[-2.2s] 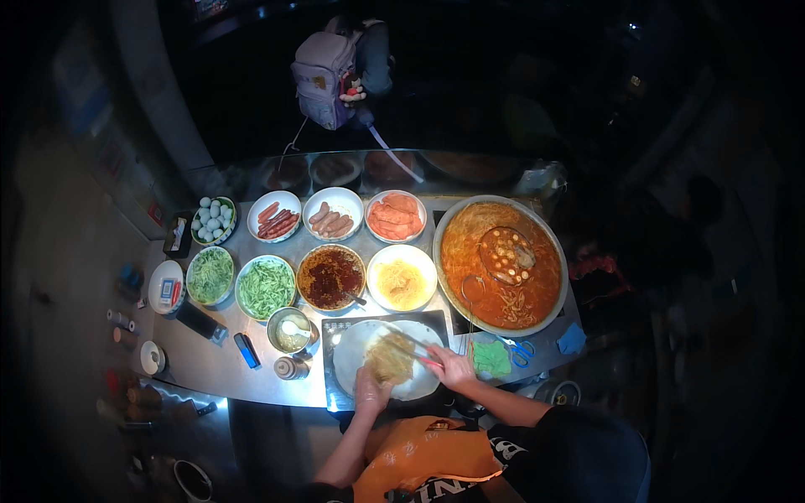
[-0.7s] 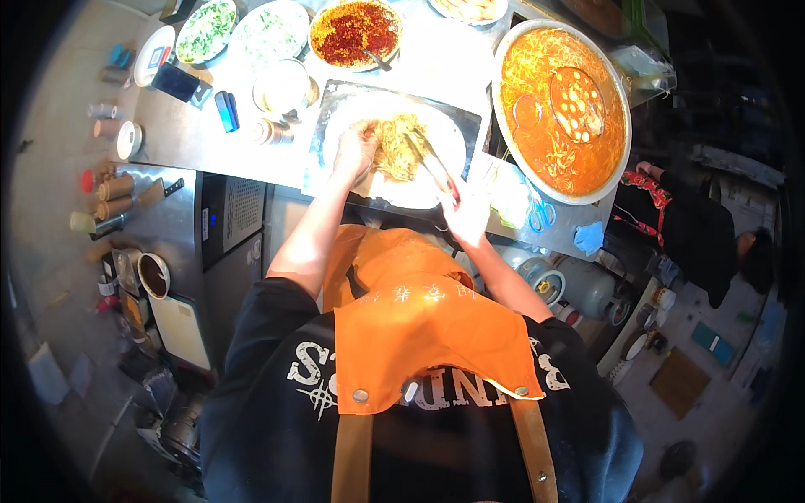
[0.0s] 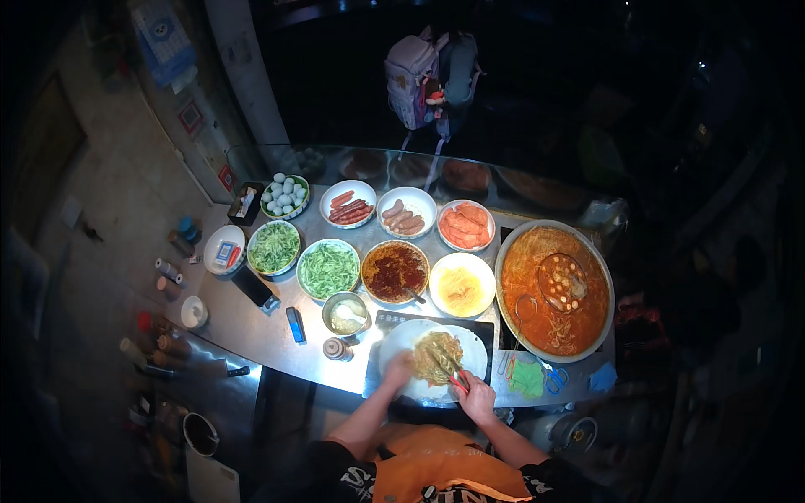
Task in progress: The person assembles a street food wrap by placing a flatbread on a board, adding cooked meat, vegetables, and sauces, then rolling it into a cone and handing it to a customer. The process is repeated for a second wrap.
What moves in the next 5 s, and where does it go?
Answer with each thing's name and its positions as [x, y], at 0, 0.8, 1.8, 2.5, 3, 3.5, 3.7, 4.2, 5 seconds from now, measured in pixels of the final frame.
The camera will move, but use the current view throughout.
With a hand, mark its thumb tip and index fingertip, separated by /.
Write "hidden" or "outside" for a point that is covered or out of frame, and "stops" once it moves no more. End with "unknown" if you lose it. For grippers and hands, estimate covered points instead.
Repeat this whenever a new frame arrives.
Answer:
red-handled metal tongs: [453, 373] [466, 378] [461, 379] [463, 370] [466, 388] [464, 366] [484, 340] [476, 298] [476, 298]
left hand: [415, 361]/[414, 354] [412, 348]/[415, 336] [426, 346]/[434, 340] [422, 367]/[420, 361] [426, 362]/[425, 354] [429, 348]/[431, 339] [418, 352]/[418, 341] [409, 397]/[405, 387] [421, 373]/[413, 372]
right hand: [458, 391]/[467, 378] [467, 398]/[480, 383] [465, 394]/[476, 381] [480, 383]/[482, 364] [491, 395]/[487, 374] [481, 382]/[482, 363] [491, 353]/[494, 333] [441, 396]/[447, 392] [451, 356]/[455, 352]

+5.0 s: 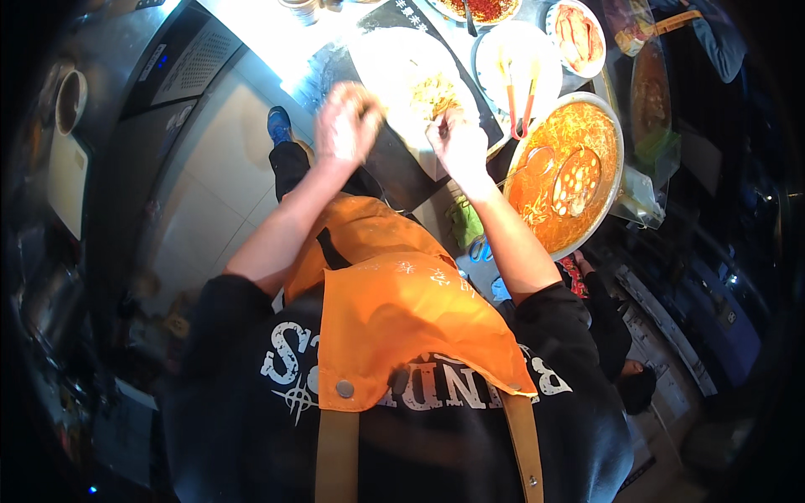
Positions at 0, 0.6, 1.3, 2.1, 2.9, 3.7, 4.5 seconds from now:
flatbread wrap with filling: [415, 91] [418, 94] [411, 85] [402, 79] [399, 63] [407, 41] [404, 39]
left hand: [384, 110]/[377, 100] [402, 133]/[407, 119] [408, 135]/[414, 124] [406, 133]/[402, 115] [388, 97]/[361, 75] [391, 63]/[403, 30] [335, 101]/[348, 78]
right hand: [436, 123]/[444, 124] [451, 170]/[457, 167] [465, 132]/[472, 134] [462, 102]/[445, 82] [403, 106]/[387, 80] [419, 51]/[410, 27] [450, 215]/[462, 213]

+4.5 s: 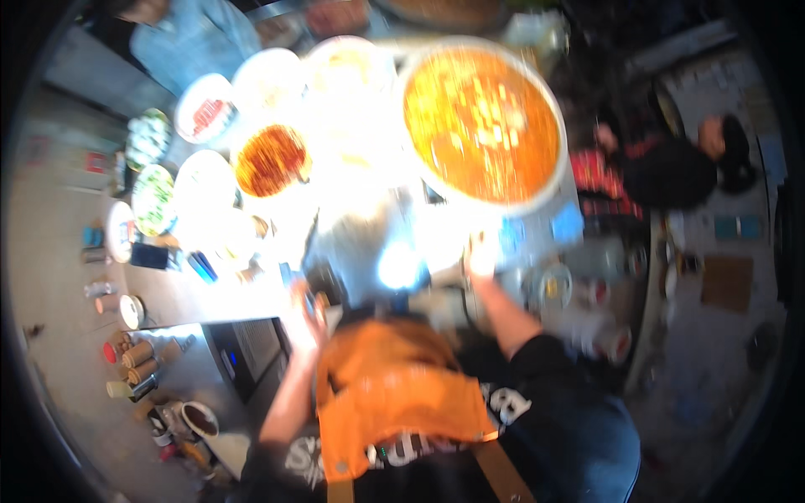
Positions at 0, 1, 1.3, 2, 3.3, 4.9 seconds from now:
clear plastic bag: hidden hidden hidden hidden [506, 260] [340, 341]
left hand: [316, 299]/[305, 285] [330, 333]/[331, 331] [327, 361]/[318, 354] [338, 384]/[345, 380] [343, 379]/[344, 381] [340, 365]/[347, 365]
right hand: [468, 247]/[473, 235] [329, 383]/[329, 379] [334, 379]/[329, 373] [348, 291]/[358, 281] [495, 267]/[493, 274] [358, 363]/[361, 357]

